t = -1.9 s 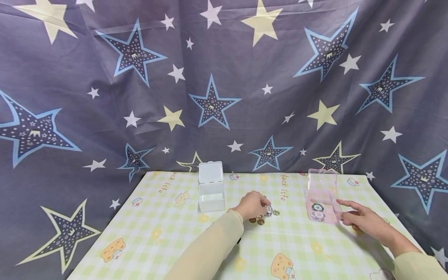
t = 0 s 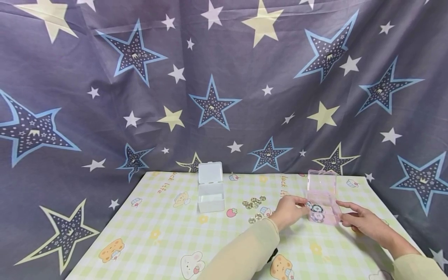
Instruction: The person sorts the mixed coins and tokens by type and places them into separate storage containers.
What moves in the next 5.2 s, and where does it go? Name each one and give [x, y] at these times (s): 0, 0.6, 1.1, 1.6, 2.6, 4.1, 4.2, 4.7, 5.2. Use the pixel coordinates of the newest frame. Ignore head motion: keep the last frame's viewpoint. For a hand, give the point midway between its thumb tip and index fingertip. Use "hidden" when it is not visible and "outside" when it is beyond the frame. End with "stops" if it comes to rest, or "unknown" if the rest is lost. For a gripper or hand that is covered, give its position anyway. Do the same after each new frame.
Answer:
left hand: [303, 204] [306, 204] [310, 206] [289, 201] [198, 189] [196, 192] stops
right hand: [331, 207] [332, 206] [331, 206] [332, 206] [308, 190] [271, 214] [271, 214] [272, 214] [268, 209]

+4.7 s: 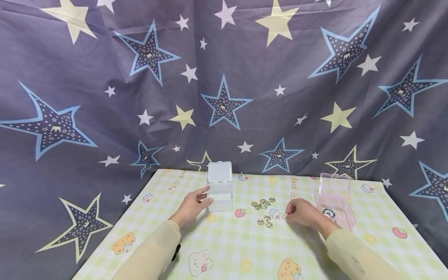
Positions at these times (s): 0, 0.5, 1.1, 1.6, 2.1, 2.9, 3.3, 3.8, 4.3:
gold coin: [285, 216] [284, 214] [261, 191] [238, 191] [232, 195] [232, 196] [233, 195] hidden hidden
right hand: [281, 216] [278, 211] [256, 189] [235, 189] [228, 193] [228, 194] [228, 194] [234, 196] [261, 203]

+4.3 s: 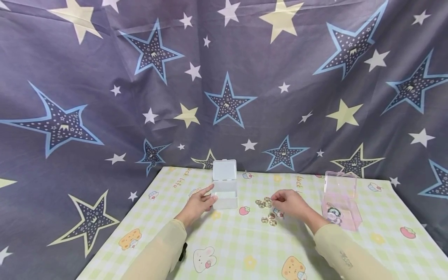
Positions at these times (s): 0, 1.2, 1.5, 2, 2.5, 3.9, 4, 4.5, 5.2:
gold coin: [271, 215] [271, 217] [271, 217] [273, 215] [271, 204] [238, 195] [238, 195] [237, 194] hidden
right hand: [265, 201] [265, 216] [265, 216] [269, 213] [266, 200] [233, 192] stops

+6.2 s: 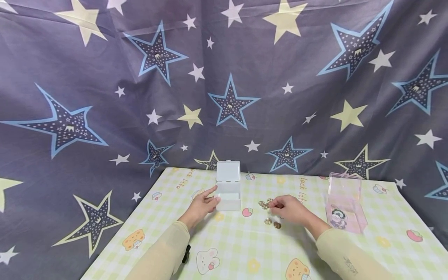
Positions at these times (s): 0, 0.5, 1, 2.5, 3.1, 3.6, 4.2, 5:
gold coin: [277, 225] [277, 225] [277, 225] [277, 225] [278, 226] [278, 220] [270, 202] [251, 192]
right hand: [263, 208] [271, 218] [270, 224] [272, 226] [273, 224] [273, 217] [266, 199] [247, 189]

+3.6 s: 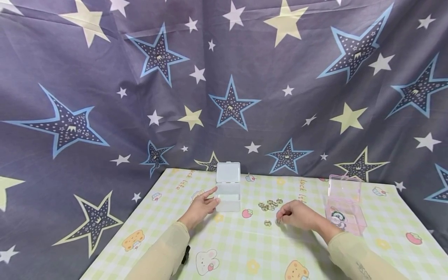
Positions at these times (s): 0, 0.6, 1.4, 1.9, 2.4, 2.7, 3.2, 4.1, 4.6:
gold coin: [278, 222] [270, 203] [251, 193] [240, 193] [241, 196] hidden hidden hidden hidden
right hand: [273, 219] [266, 200] [247, 190] [237, 191] [235, 191] [236, 192] [255, 207] [259, 223] [260, 224]

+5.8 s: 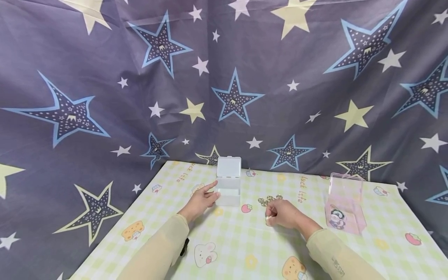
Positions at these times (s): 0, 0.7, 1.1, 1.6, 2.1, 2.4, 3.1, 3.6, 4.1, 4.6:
gold coin: [268, 220] [269, 217] [266, 211] [263, 190] [254, 184] [250, 184] [241, 189] [239, 190] hidden hidden
right hand: [262, 220] [262, 215] [262, 208] [256, 187] [249, 181] [245, 182] [237, 187] stops

